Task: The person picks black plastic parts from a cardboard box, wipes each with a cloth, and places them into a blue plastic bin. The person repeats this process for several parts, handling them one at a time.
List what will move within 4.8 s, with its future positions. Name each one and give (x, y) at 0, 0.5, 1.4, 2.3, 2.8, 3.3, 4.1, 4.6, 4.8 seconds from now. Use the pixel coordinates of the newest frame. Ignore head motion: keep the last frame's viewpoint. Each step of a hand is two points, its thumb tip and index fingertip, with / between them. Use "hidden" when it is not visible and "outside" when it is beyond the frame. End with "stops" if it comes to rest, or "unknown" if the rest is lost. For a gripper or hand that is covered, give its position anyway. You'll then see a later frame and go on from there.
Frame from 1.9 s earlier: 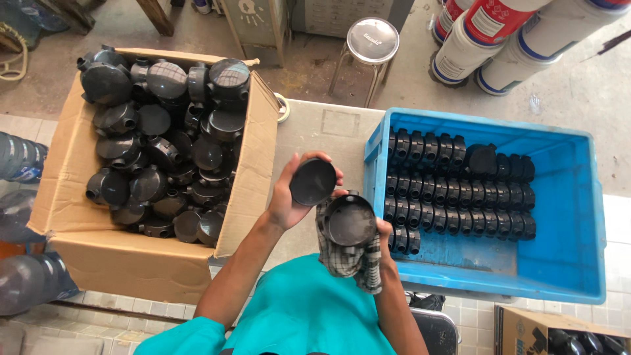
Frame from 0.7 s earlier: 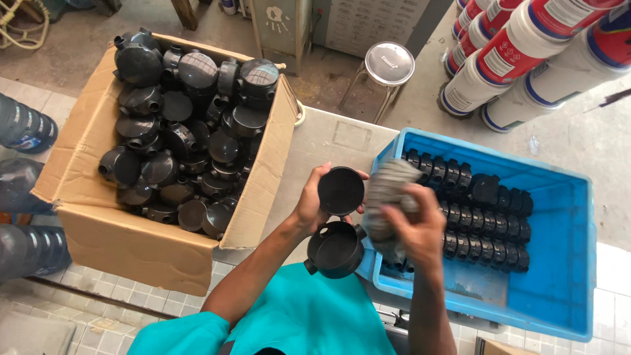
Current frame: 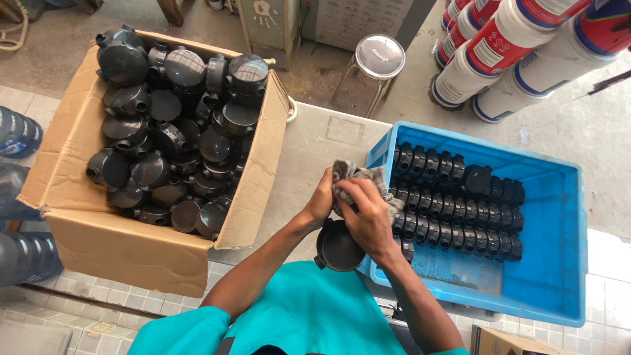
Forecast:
black round junction box body: (340, 246) (340, 246) (351, 208) (338, 207) (344, 211) (353, 207) (361, 207) (358, 201) (364, 206)
black round plastic lid: (338, 189) (347, 183) (353, 185) (331, 157) (348, 165) (360, 174) (372, 172) (353, 159) (359, 165)
grey checkered cloth: (365, 189) (365, 190) (372, 252) (358, 247) (357, 209) (346, 228) (355, 242) (347, 228) (348, 236)
left hand: (335, 169)/(354, 178) (338, 168)/(349, 181) (317, 166)/(359, 162) (301, 162)/(347, 177) (316, 174)/(353, 177) (333, 177)/(368, 184) (351, 176)/(368, 167) (325, 165)/(354, 166) (330, 172)/(360, 174)
right hand: (339, 199)/(338, 188) (341, 219)/(338, 204) (353, 215)/(352, 222) (350, 224)/(351, 229) (354, 214)/(360, 205) (338, 230)/(340, 222) (355, 214)/(356, 214) (339, 222)/(347, 201) (344, 219)/(351, 200)

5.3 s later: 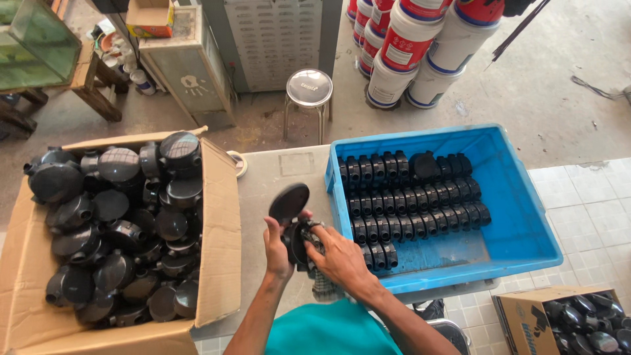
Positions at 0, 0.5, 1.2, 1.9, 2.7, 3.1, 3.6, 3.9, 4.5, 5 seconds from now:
black round junction box body: (299, 243) (301, 236) (307, 236) (301, 233) (293, 239) (288, 254) (297, 252) (319, 252) (321, 260) (326, 257)
black round plastic lid: (289, 202) (299, 202) (306, 199) (299, 191) (282, 204) (271, 215) (277, 213) (302, 212) (299, 234) (319, 243)
grey checkered cloth: (319, 262) (322, 247) (321, 224) (312, 227) (334, 267) (342, 224) (341, 226) (348, 226) stops
left hand: (264, 218)/(304, 213) (270, 207)/(304, 198) (279, 202)/(308, 215) (272, 190)/(311, 207) (259, 212)/(283, 205) (244, 227)/(291, 228) (254, 228)/(296, 225) (278, 227)/(319, 220) (286, 228)/(311, 210) (326, 250)/(335, 225)
right hand: (309, 249)/(309, 239) (323, 243)/(322, 231) (315, 234)/(326, 234) (307, 230)/(318, 233) (324, 267)/(318, 257) (343, 246)/(331, 221) (334, 250)/(341, 232) (338, 243)/(325, 240) (332, 248)/(329, 242) (336, 242)/(331, 235)

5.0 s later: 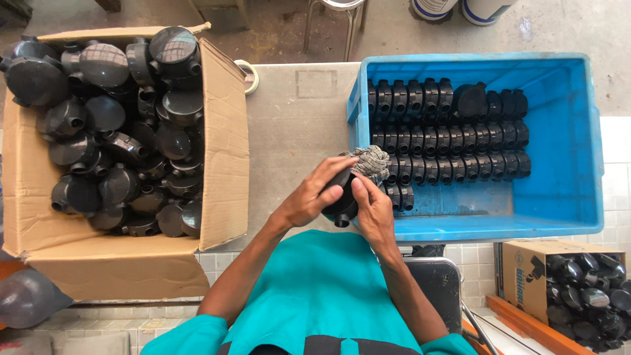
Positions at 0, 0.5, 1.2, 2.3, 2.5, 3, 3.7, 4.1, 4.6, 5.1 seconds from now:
black round junction box body: (340, 200) (347, 195) (353, 193) (440, 193) (433, 196) (418, 203) (418, 200) stops
black round plastic lid: (335, 185) (347, 190) (357, 196) (442, 190) (434, 192) (419, 198) (419, 196) (420, 195) hidden hidden
left hand: (342, 195)/(356, 165) (354, 210)/(364, 166) (359, 219)/(347, 180) (435, 212)/(438, 187) (429, 211)/(424, 197) (422, 215)/(414, 213) (419, 211)/(406, 211) (421, 217)/(409, 220) (378, 215)/(374, 222) (142, 196)/(134, 193)
right hand: (355, 184)/(349, 174) (353, 192)/(355, 170) (380, 194)/(369, 175) (451, 186)/(453, 180) (438, 193)/(440, 186) (422, 204)/(424, 199) (422, 201)/(424, 193) (423, 204)/(430, 196) (429, 181)/(427, 175) (173, 208)/(169, 195)

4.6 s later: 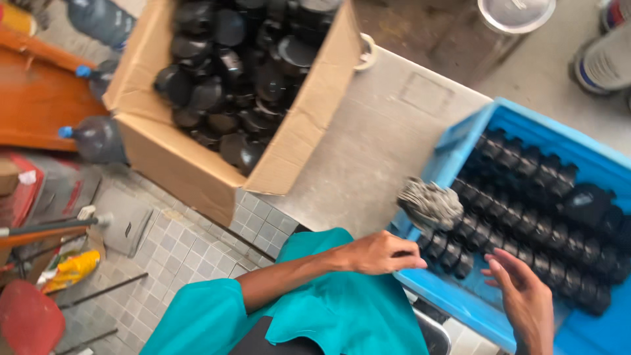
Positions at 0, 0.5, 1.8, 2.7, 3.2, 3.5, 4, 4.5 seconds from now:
grey checkered cloth: (430, 204) (430, 204) (430, 204) (448, 216) (402, 199) (410, 200) (413, 175) (417, 216)
black round junction box with lid: (206, 96) (206, 96) (359, 167) (386, 186) (379, 191) (381, 186) (380, 183) (383, 169)
left hand: (422, 269)/(413, 271) (227, 121)/(222, 115) (340, 202)/(340, 139) (369, 164)/(402, 163) (378, 174)/(401, 177) (373, 167)/(405, 165) (379, 164)/(406, 168) (360, 148)/(391, 139)
right hand: (493, 266)/(494, 258) (246, 149)/(249, 135) (385, 178)/(375, 173) (452, 235)/(468, 228) (400, 196)/(403, 215) (395, 203)/(397, 225) (387, 179)/(387, 203) (435, 232)/(437, 242)

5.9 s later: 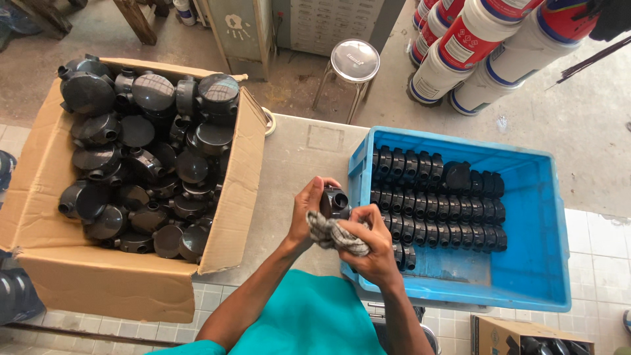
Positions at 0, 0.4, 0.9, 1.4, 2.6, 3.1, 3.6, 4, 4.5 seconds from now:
grey checkered cloth: (335, 233) (361, 221) (351, 224) (358, 228) (348, 208) (346, 237) (348, 208) (346, 224) (360, 202)
black round junction box with lid: (333, 204) (332, 223) (336, 216) (320, 215) (314, 183) (306, 177) (322, 192) (312, 191) (321, 187)
left hand: (322, 183)/(343, 192) (326, 191)/(343, 195) (346, 201)/(337, 193) (333, 193)/(325, 200) (308, 172)/(303, 171) (297, 160)/(301, 171) (314, 175)/(321, 186) (310, 180)/(302, 174) (309, 170)/(322, 179)
right hand: (336, 246)/(339, 232) (349, 227)/(356, 214) (355, 191)/(348, 199) (342, 233)/(339, 228) (343, 219)/(342, 199) (339, 230)/(334, 216) (368, 176)/(353, 182) (329, 213)/(330, 202) (356, 220)/(355, 197)

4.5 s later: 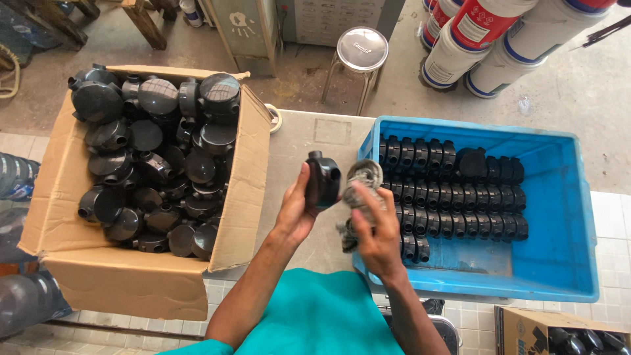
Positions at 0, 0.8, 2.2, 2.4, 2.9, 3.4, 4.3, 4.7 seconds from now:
grey checkered cloth: (361, 195) (360, 200) (340, 198) (343, 210) (363, 202) (369, 202) (358, 211) (354, 205)
black round junction box with lid: (322, 181) (332, 181) (314, 170) (302, 169) (332, 188) (333, 186) (325, 179) (327, 176)
left hand: (309, 165)/(324, 174) (323, 174)/(334, 186) (311, 169)/(307, 170) (293, 167)/(297, 175) (337, 197)/(331, 186) (338, 193)/(338, 190) (322, 180)/(327, 178) (326, 178)/(331, 176)
right hand: (357, 214)/(356, 191) (362, 204)/(365, 188) (335, 217)/(331, 200) (336, 224)/(336, 208) (350, 209)/(364, 198) (368, 196)/(366, 190) (355, 212)/(355, 201) (344, 217)/(346, 201)

